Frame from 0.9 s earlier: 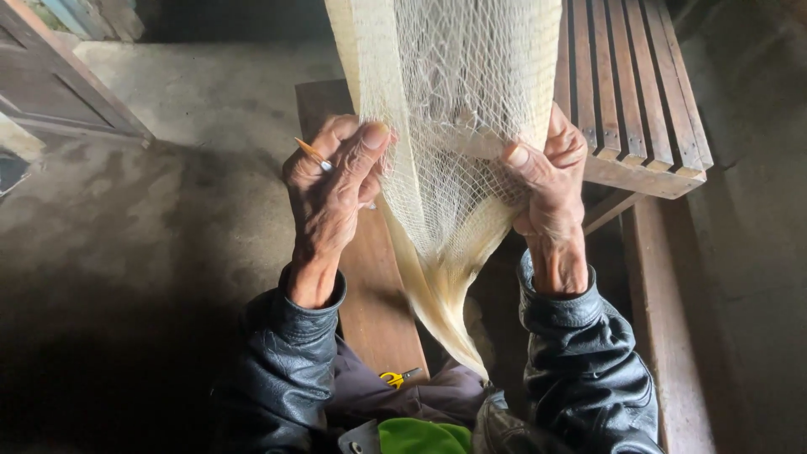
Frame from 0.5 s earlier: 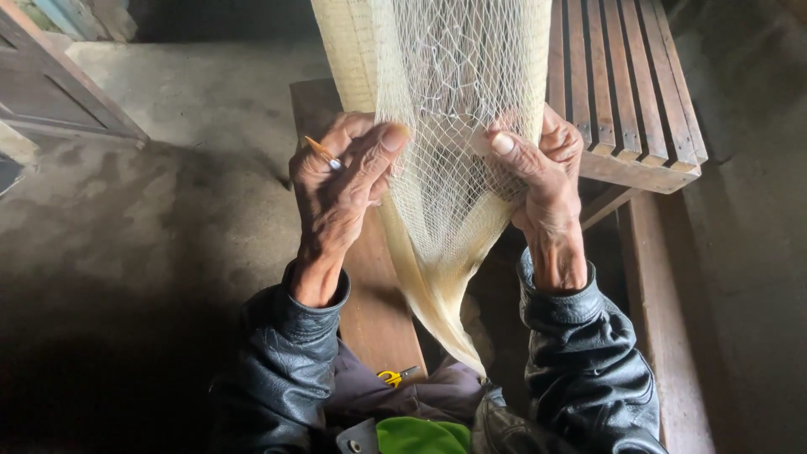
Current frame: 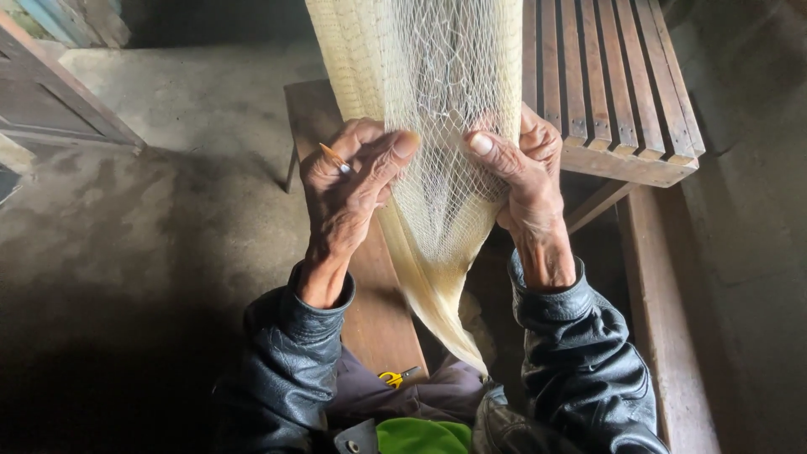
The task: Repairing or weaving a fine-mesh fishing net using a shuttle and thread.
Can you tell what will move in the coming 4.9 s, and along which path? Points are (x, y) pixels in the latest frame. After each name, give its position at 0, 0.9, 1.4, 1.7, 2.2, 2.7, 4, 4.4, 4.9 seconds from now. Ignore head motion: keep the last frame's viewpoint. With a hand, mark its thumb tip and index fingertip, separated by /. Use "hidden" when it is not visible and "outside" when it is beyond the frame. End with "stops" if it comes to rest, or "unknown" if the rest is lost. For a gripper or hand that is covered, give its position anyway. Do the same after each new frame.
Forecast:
cream fine-mesh fishing net: (435, 145) (431, 151) (427, 149) (430, 145) (422, 146) (416, 151) stops
orange-tipped netting shuttle: (343, 166) (360, 204) (386, 212) (399, 217) (406, 252) (398, 252) (398, 262) (383, 263) (331, 179)
left hand: (411, 139)/(399, 139) (343, 159)/(380, 163) (389, 196)/(416, 174) (403, 204)/(428, 177) (406, 241)/(431, 220) (398, 249)/(422, 234) (398, 261)/(420, 248) (379, 248)/(402, 240) (356, 166)/(359, 153)
right hand: (469, 143)/(477, 110) (469, 142)/(475, 132) (469, 135)/(471, 124) (473, 137)/(474, 112) (465, 137)/(472, 107) (453, 142)/(461, 118) (478, 137)/(476, 118) (483, 137)/(475, 120) (469, 143)/(470, 132)

